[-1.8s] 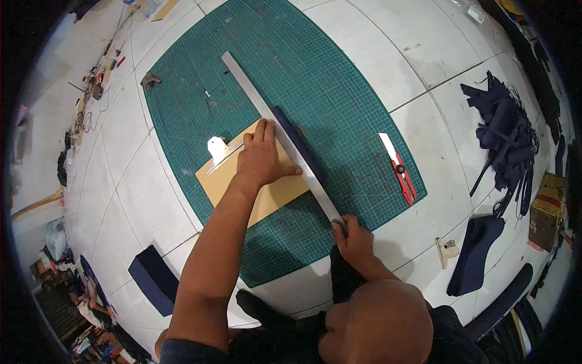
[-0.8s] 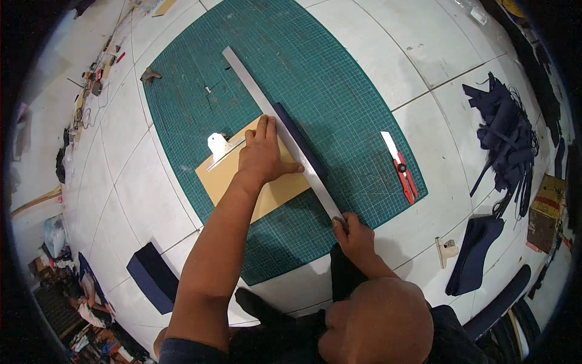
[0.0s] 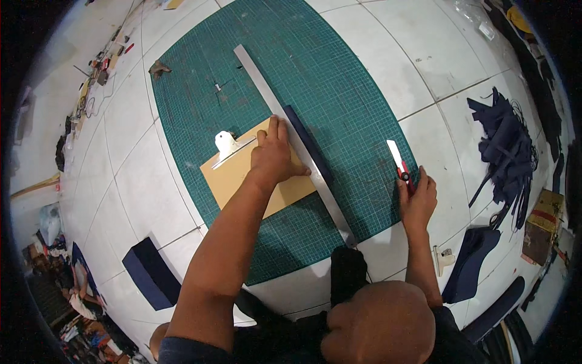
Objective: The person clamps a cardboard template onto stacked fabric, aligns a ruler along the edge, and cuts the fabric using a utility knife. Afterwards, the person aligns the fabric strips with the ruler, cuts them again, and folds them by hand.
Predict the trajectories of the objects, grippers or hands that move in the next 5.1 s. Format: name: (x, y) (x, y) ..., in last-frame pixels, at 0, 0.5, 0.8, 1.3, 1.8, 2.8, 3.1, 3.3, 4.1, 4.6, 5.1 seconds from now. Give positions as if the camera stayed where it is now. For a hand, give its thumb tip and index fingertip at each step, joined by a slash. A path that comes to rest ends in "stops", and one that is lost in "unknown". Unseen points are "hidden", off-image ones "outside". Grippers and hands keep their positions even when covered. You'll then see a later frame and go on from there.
long steel ruler: (299, 146) (300, 140) (290, 129) (299, 143) (301, 142) (302, 143) (298, 145) (302, 143) (293, 144) (328, 110) (321, 86)
red utility knife: (403, 172) (315, 131) (294, 117) (327, 176) (344, 177) (343, 199) (362, 176) (340, 139) (380, 178) (388, 169) (421, 156)
left hand: (306, 173)/(281, 117) (307, 171)/(281, 115) (307, 169)/(283, 116) (310, 170)/(284, 112) (308, 173)/(280, 116) (310, 171)/(282, 114) (307, 172)/(280, 114) (310, 173)/(283, 114) (282, 163)/(254, 127) (234, 189)/(229, 189) (227, 189)/(225, 183)
right hand: (402, 180)/(415, 173) (319, 154)/(327, 138) (302, 138)/(308, 125) (339, 194)/(345, 184) (348, 200)/(355, 190) (351, 219)/(357, 207) (354, 201)/(367, 188) (327, 157)/(344, 144) (358, 200)/(378, 187) (378, 184)/(390, 177) (419, 154)/(432, 148)

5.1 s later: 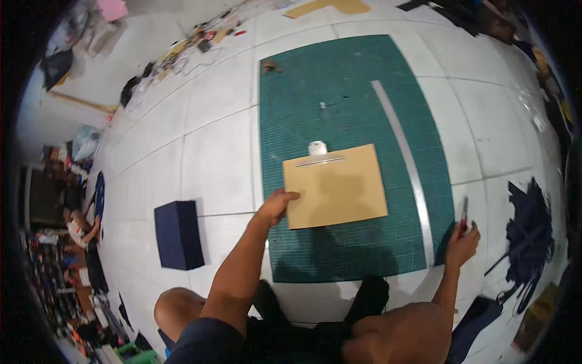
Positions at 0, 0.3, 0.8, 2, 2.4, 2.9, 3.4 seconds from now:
tan cardboard template with navy fabric layers: (335, 187) (344, 189) (296, 242) (175, 233) (181, 234) (183, 237) (182, 232)
large silver bulldog clip: (318, 153) (337, 151) (360, 187) (432, 224) (428, 222) (422, 215) (429, 216)
left hand: (302, 191)/(299, 186) (317, 192)/(313, 175) (282, 227)/(285, 205) (181, 255)/(178, 253) (183, 255)/(181, 253) (184, 253)/(185, 257) (188, 252)/(200, 246)
right hand: (462, 220)/(473, 219) (401, 181)/(412, 162) (368, 149)/(372, 157) (443, 201)/(445, 200) (448, 201)/(439, 205) (440, 196)/(445, 201) (427, 197)/(438, 198)

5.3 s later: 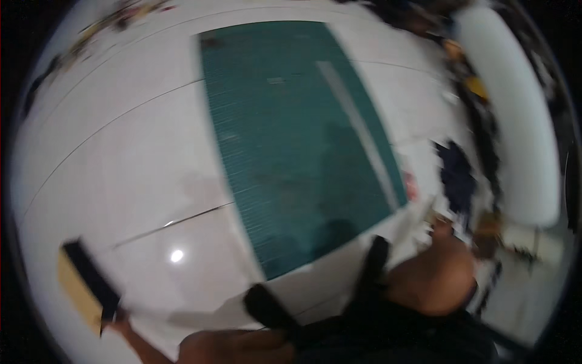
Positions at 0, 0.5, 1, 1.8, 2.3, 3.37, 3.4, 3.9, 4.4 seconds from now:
tan cardboard template with navy fabric layers: (80, 289) hidden hidden (94, 289) stops
large silver bulldog clip: (430, 215) (412, 231) (409, 236) stops
stack of navy fabric pieces: hidden (438, 257) (428, 261) (476, 219) (388, 151) (321, 169) (321, 168) (323, 161) (338, 162)
right hand: (430, 227)/(432, 224) (413, 228)/(415, 232) (440, 276)/(436, 287) (484, 231)/(493, 224) (432, 153)/(436, 135) (362, 174)/(358, 146) (361, 172)/(358, 147) (364, 172)/(362, 142) (359, 171)/(357, 146)

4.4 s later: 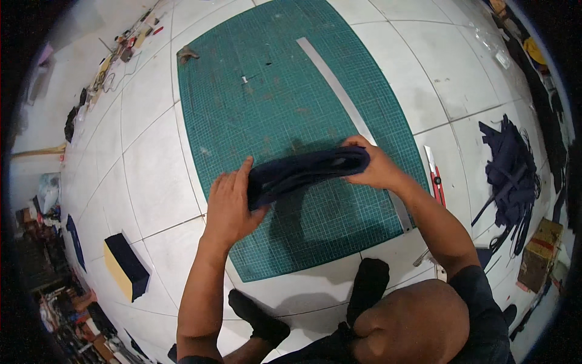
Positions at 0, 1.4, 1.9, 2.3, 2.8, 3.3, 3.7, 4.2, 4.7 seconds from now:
stack of navy fabric pieces: (305, 170) (299, 171) (298, 179) (296, 174) (293, 171) (294, 171) (288, 174) (300, 165) (302, 165)
left hand: (263, 209)/(249, 160) (268, 215)/(250, 178) (264, 231)/(238, 199) (262, 210)/(247, 192) (264, 216)/(241, 192) (256, 205)/(247, 195) (258, 221)/(241, 196) (278, 192)/(265, 149) (272, 182)/(265, 169)
right hand: (343, 176)/(343, 143) (340, 176)/(336, 137) (348, 168)/(345, 140) (349, 156)/(349, 139) (344, 171)/(340, 131) (346, 162)/(344, 136) (342, 165)/(338, 134) stops

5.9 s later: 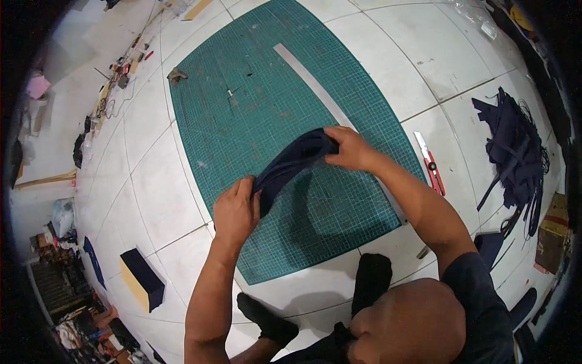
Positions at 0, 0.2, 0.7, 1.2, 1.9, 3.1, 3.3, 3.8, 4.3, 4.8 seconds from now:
stack of navy fabric pieces: (286, 164) (275, 165) (274, 160) (272, 164) (283, 164) (281, 161) (289, 157) (281, 154) stops
left hand: (257, 189)/(251, 176) (247, 179)/(241, 172) (264, 166)/(267, 167) (262, 169)/(265, 168) (273, 168)/(274, 167) (272, 166)/(273, 166) (274, 167)/(274, 165) (274, 169)/(276, 165) (274, 170)/(274, 167) (263, 165)/(254, 166)
right hand: (325, 155)/(320, 131) (316, 136)/(314, 116) (301, 104)/(308, 91) (358, 175)/(358, 166) (360, 190)/(362, 183) (363, 198)/(365, 190) (333, 210)/(332, 194) (298, 213)/(297, 190) stops

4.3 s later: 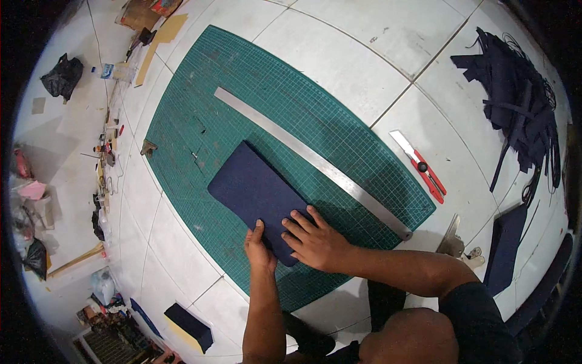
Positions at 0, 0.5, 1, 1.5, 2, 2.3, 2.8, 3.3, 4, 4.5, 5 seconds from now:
stack of navy fabric pieces: (261, 199) (261, 199) (266, 201) (269, 201) (269, 202) (264, 201) (267, 202) (271, 200) (275, 201) stops
left hand: (260, 218)/(262, 211) (249, 216)/(244, 215) (267, 181)/(241, 162) (238, 163)/(228, 149) (243, 162)/(236, 156) (241, 163)/(236, 159) (241, 164)/(233, 156) (257, 187)/(241, 163) (275, 220)/(250, 164) unknown

